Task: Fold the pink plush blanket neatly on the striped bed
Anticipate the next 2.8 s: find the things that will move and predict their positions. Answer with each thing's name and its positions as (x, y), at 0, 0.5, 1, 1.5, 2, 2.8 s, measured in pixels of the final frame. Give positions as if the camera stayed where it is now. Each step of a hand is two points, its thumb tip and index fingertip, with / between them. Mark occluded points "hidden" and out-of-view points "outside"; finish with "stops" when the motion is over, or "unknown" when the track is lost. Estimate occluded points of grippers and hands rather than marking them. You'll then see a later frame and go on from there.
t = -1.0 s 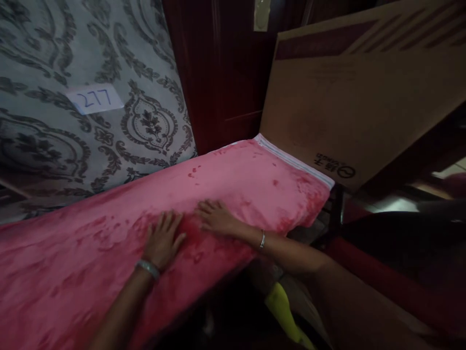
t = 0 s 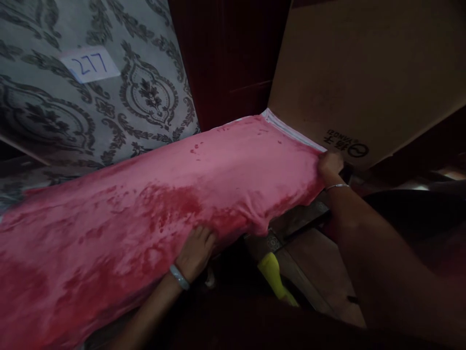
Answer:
pink plush blanket: (166, 202) (166, 203) (165, 202) (175, 194) stops
left hand: (213, 243)/(218, 238) (211, 244)/(217, 238) (208, 245)/(216, 241) (176, 201)/(170, 187) (174, 203)/(168, 190) (240, 236)/(254, 229)
right hand: (322, 157)/(323, 158) (324, 158)/(329, 163) (326, 161)/(330, 163) (228, 170)/(226, 157) (301, 158)/(304, 153) (280, 170)/(283, 162)

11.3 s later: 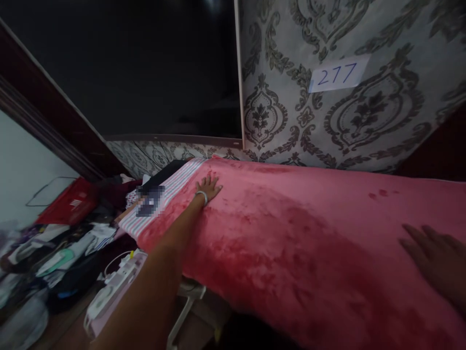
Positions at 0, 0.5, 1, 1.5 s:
left hand: (221, 187)/(216, 179) (196, 193)/(197, 185) (194, 205)/(192, 194) (195, 232)/(195, 216)

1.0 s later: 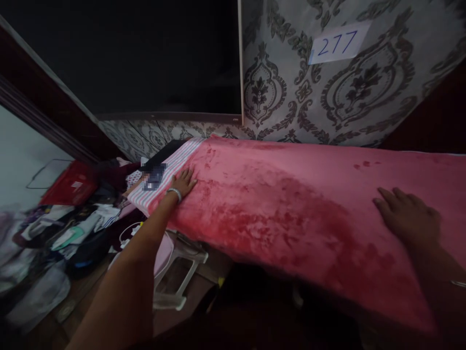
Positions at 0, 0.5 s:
left hand: (195, 180)/(193, 170) (198, 201)/(197, 188)
right hand: (380, 198)/(380, 190) (339, 208)/(343, 196)

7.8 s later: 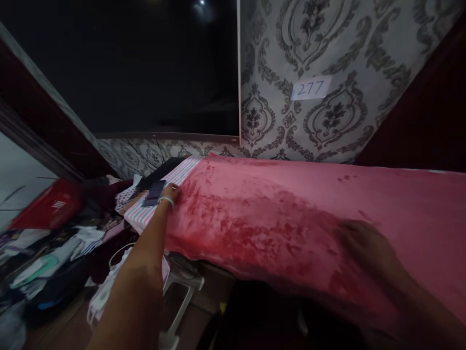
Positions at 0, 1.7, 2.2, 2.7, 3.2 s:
pink plush blanket: (317, 222) (307, 220) (314, 222) (318, 222) (351, 243)
left hand: (179, 192)/(179, 190) (169, 179)/(169, 178) (162, 169)/(161, 168) (159, 164)/(160, 161) (146, 156)/(149, 154)
right hand: (336, 226)/(334, 226) (291, 204)/(288, 205) (299, 217)/(299, 207) (316, 206)/(310, 207) (356, 193)/(347, 192)

